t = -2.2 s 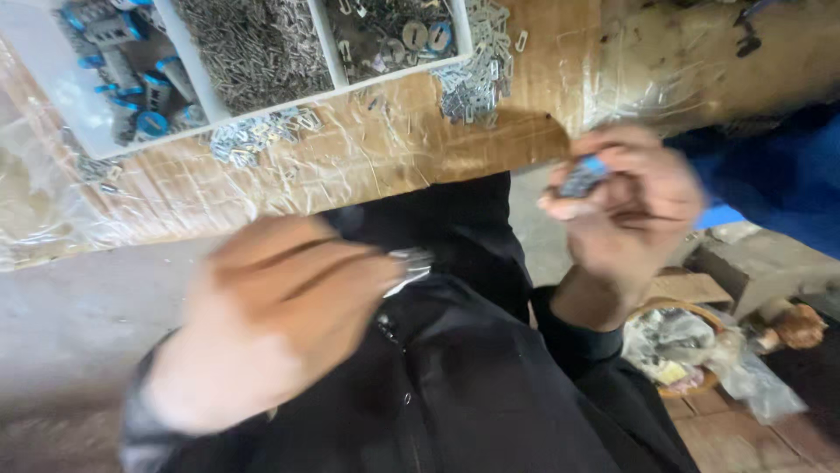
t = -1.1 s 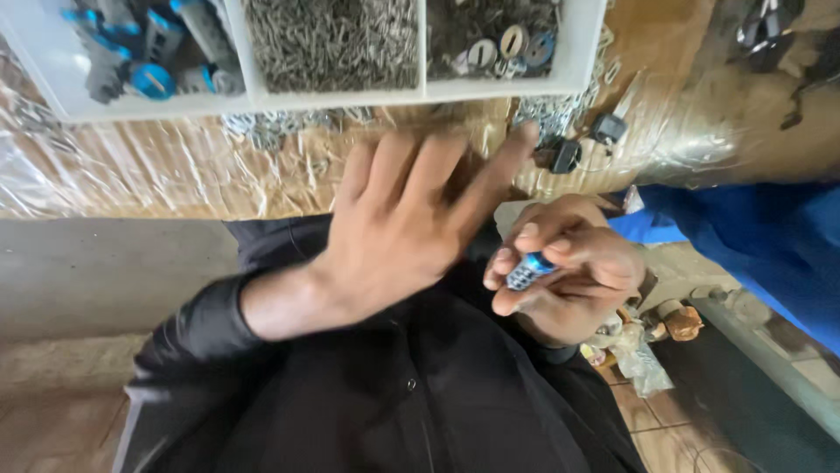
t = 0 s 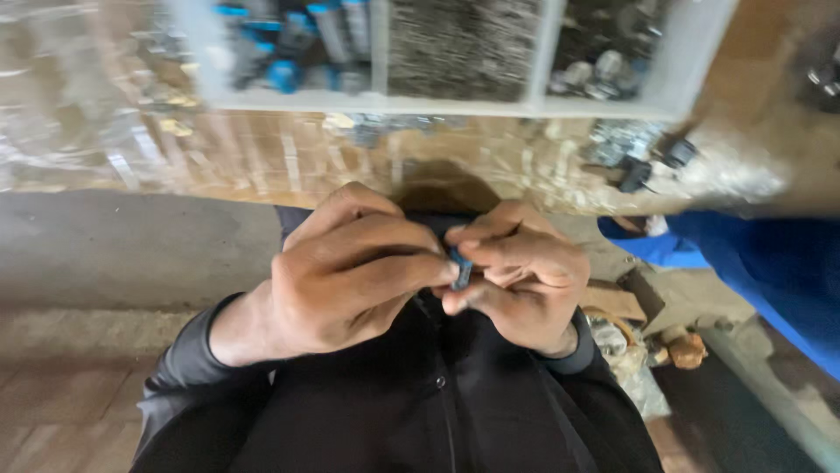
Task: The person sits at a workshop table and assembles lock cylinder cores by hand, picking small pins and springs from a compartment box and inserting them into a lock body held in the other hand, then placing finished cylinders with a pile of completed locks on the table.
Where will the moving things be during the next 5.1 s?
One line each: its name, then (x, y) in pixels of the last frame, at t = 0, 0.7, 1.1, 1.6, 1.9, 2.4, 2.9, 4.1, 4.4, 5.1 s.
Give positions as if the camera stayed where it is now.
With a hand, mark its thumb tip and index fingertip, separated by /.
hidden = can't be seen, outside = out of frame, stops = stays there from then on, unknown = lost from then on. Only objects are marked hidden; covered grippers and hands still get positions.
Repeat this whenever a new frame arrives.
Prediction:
grey lock cylinder core with blue cap: (461, 269) (318, 270) (326, 311) (427, 255) (439, 268) (446, 251) (413, 326) (462, 276) (484, 265) (455, 281)
left hand: (417, 271)/(428, 265) (294, 262)/(276, 246) (308, 321)/(301, 273) (284, 192)/(243, 137) (315, 212)/(289, 167) (365, 251)/(363, 251) (402, 315)/(398, 279) (396, 229)/(398, 196) (395, 218)/(391, 218) (456, 281)/(456, 224)
right hand: (461, 287)/(470, 242) (343, 301)/(340, 249) (333, 342)/(314, 291) (423, 293)/(434, 237) (432, 294)/(450, 241) (441, 281)/(459, 230) (420, 336)/(416, 298) (459, 303)/(466, 251) (475, 293)/(495, 242) (455, 317)/(465, 272)

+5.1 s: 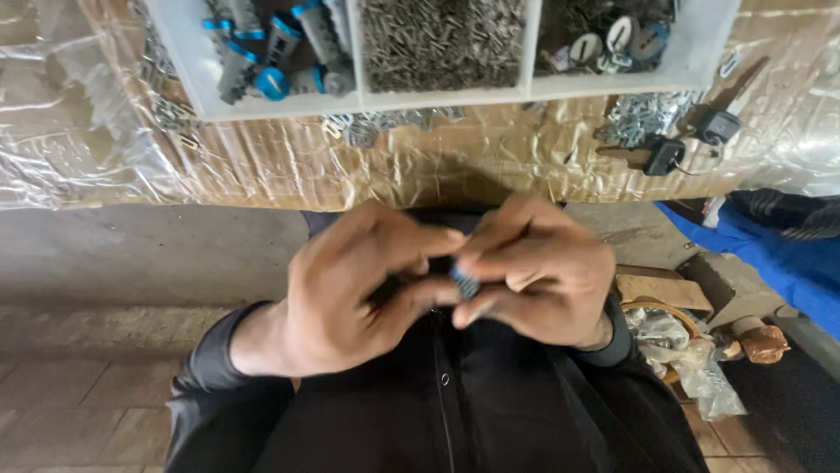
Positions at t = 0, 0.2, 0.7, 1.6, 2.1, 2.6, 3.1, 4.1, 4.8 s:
grey lock cylinder core with blue cap: (465, 280) (490, 272) (523, 269) (482, 296) (620, 268) (539, 263) (565, 278) (588, 256) (681, 246)
pair of black-headed keys on a ring: (693, 145) (693, 145) (693, 145) (693, 145) (693, 145) (693, 145) (693, 145) (693, 145) (423, 294)
left hand: (467, 279)/(461, 221) (433, 210)/(427, 148) (413, 216)/(382, 166) (439, 313)/(446, 298) (562, 225)/(581, 184) (501, 296)/(512, 291) (538, 300)/(550, 294) (554, 290)/(605, 269) (546, 257)/(565, 226)
right hand: (469, 316)/(474, 270) (490, 301)/(503, 249) (520, 301)/(538, 251) (491, 319)/(492, 263) (603, 293)/(633, 251) (531, 287)/(557, 237) (558, 318)/(580, 258) (574, 291)/(588, 243) (673, 261)/(684, 233)

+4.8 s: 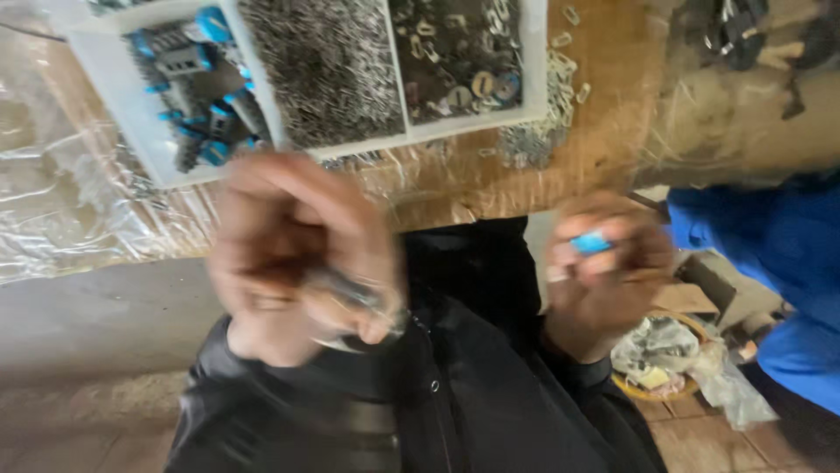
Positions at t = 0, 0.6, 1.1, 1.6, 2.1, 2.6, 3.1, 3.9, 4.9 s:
grey lock cylinder core with blue cap: (591, 244) (397, 324) hidden hidden hidden hidden hidden hidden hidden
pair of black-headed keys on a ring: (357, 309) (363, 361) hidden hidden hidden hidden hidden hidden hidden
grey lock cylinder core with blue cap: hidden hidden hidden hidden (394, 46) (379, 60) (379, 68) (394, 64) (380, 60)
left hand: (453, 264)/(449, 236) (330, 348)/(356, 324) (115, 88)/(115, 75) (348, 91)/(289, 12) (333, 78)/(304, 67) (332, 76)/(302, 63) (342, 83)/(304, 63) (341, 78)/(304, 59) (343, 79)/(291, 69)
right hand: (585, 258)/(592, 232) (390, 313)/(386, 291) (372, 175)/(343, 70) (419, 62)/(382, 29) (423, 35)/outside (391, 86)/(391, 2) (400, 71)/(389, 32) (401, 98)/(401, 29) (407, 79)/(403, 23)

